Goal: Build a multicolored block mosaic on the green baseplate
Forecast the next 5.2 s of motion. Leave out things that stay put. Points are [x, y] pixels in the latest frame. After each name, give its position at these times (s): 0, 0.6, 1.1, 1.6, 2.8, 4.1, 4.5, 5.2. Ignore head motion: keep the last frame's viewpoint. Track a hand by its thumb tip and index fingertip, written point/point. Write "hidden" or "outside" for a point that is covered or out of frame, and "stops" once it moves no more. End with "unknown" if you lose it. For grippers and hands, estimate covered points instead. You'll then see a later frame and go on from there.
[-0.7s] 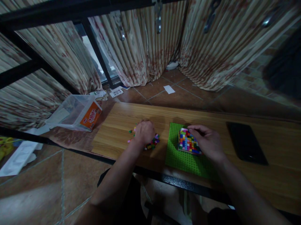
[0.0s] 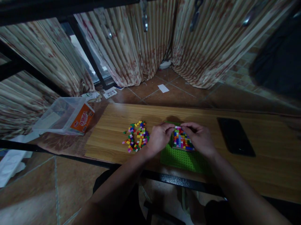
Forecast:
small dark purple brick: hidden hidden hidden hidden hidden hidden [175, 135] [202, 117]
left hand: [173, 129]/[177, 129] [172, 129]/[178, 125] [173, 130]/[177, 122] [173, 129]/[177, 121] [165, 132]/[168, 123] [166, 131]/[166, 128] [174, 135]/[174, 134] [170, 131]/[172, 130]
right hand: [182, 126]/[180, 127] [182, 127]/[180, 126] [182, 127]/[180, 127] [184, 129]/[177, 128] [185, 130]/[179, 127] [179, 131]/[175, 126] [175, 138]/[171, 134] [203, 120]/[204, 119]

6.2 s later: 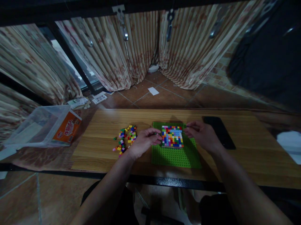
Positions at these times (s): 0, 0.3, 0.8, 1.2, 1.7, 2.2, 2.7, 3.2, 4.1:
small dark purple brick: [185, 126] [184, 132] [181, 132] [180, 131] [180, 132] hidden hidden hidden hidden
small green brick: hidden hidden hidden hidden hidden [161, 133] [167, 133] [166, 136] [179, 132]
left hand: [161, 137]/[161, 134] [161, 136]/[161, 134] [161, 137]/[162, 135] [161, 137]/[161, 134] [161, 136]/[160, 133] [164, 136]/[166, 125] [167, 137]/[169, 133] [166, 138]/[168, 139] [164, 135]/[165, 137]
right hand: [185, 128]/[187, 127] [186, 134]/[187, 133] [180, 135]/[181, 133] [180, 135]/[182, 132] [180, 134]/[182, 133] [170, 137]/[167, 133] [169, 136]/[166, 136] [169, 137]/[167, 138] [181, 133]/[180, 133]

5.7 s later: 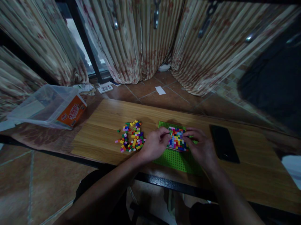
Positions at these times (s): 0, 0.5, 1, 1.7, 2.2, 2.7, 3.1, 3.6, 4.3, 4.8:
small green brick: hidden hidden hidden hidden [173, 134] [175, 137] [189, 134] [185, 135] [183, 134] hidden
left hand: [170, 136]/[171, 137] [170, 137]/[171, 138] [170, 136]/[171, 139] [170, 136]/[172, 137] [171, 138]/[175, 132] [172, 139]/[174, 137] [170, 135]/[171, 133] [170, 136]/[174, 134] stops
right hand: [184, 136]/[183, 137] [187, 137]/[185, 137] [184, 137]/[185, 136] [185, 136]/[185, 136] [178, 139]/[175, 134] [177, 139]/[173, 137] [189, 136]/[188, 135] [185, 137]/[184, 138] [185, 137]/[182, 137] [186, 135]/[186, 134]

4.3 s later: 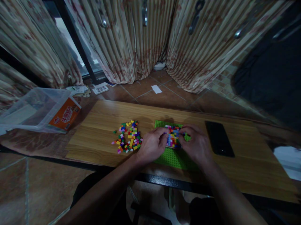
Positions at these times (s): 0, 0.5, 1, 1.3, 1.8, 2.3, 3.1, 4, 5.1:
small lilac brick: hidden hidden hidden hidden [166, 132] [169, 139] [169, 139] [183, 130] [176, 134]
left hand: [167, 135]/[170, 133] [167, 135]/[170, 133] [167, 135]/[170, 133] [166, 135]/[170, 132] [168, 133]/[171, 130] [172, 136]/[174, 129] [173, 142]/[177, 130] [162, 132]/[165, 128] [166, 138]/[170, 138]
right hand: [181, 134]/[179, 135] [182, 132]/[182, 132] [181, 132]/[181, 132] [181, 132]/[180, 131] [183, 132]/[180, 129] [174, 140]/[169, 137] [173, 140]/[168, 137] [185, 131]/[185, 130] [177, 132]/[177, 130]

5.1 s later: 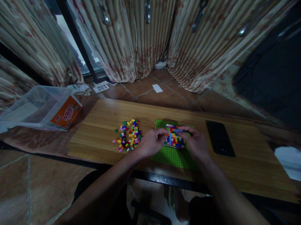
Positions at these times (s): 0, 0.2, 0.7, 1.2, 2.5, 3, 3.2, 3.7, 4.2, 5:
small red brick: hidden hidden hidden hidden [171, 134] [187, 129] [179, 133] [173, 130] [174, 131] hidden
left hand: [167, 137]/[171, 137] [165, 136]/[169, 134] [136, 125]/[141, 125] [130, 123]/[134, 119] [172, 135]/[170, 135] [167, 132]/[165, 134] [167, 134]/[166, 136] [169, 140]/[173, 137] [169, 141]/[174, 139] [131, 130]/[138, 128]
right hand: [178, 132]/[178, 129] [177, 132]/[177, 130] [190, 128]/[191, 127] [186, 130]/[185, 130] [171, 136]/[167, 133] [187, 131]/[184, 130] [183, 133]/[180, 132] [176, 132]/[175, 132] [175, 131]/[175, 129] [180, 129]/[181, 126]

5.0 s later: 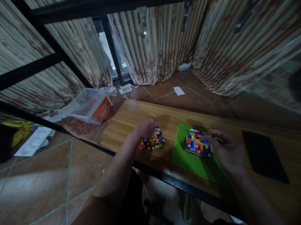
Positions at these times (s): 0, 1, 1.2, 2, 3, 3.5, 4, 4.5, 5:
pile of loose multicolored bricks: [153, 139] [154, 137] [152, 136] [152, 137] [151, 134] [153, 136] [159, 138] [153, 132] [153, 132]
left hand: [153, 129]/[159, 129] [152, 126]/[156, 125] [142, 124]/[144, 121] [139, 130]/[141, 131] [143, 126]/[146, 125] [150, 128]/[150, 129] [162, 131]/[161, 130] [181, 139]/[184, 136] [189, 144]/[193, 137]
right hand: [207, 135]/[208, 132] [210, 134]/[209, 133] [211, 135]/[209, 134] [135, 168]/[130, 162] [163, 152]/[160, 150] [163, 148]/[162, 146] [169, 143]/[166, 143] [200, 137]/[196, 136] [200, 135]/[198, 133]

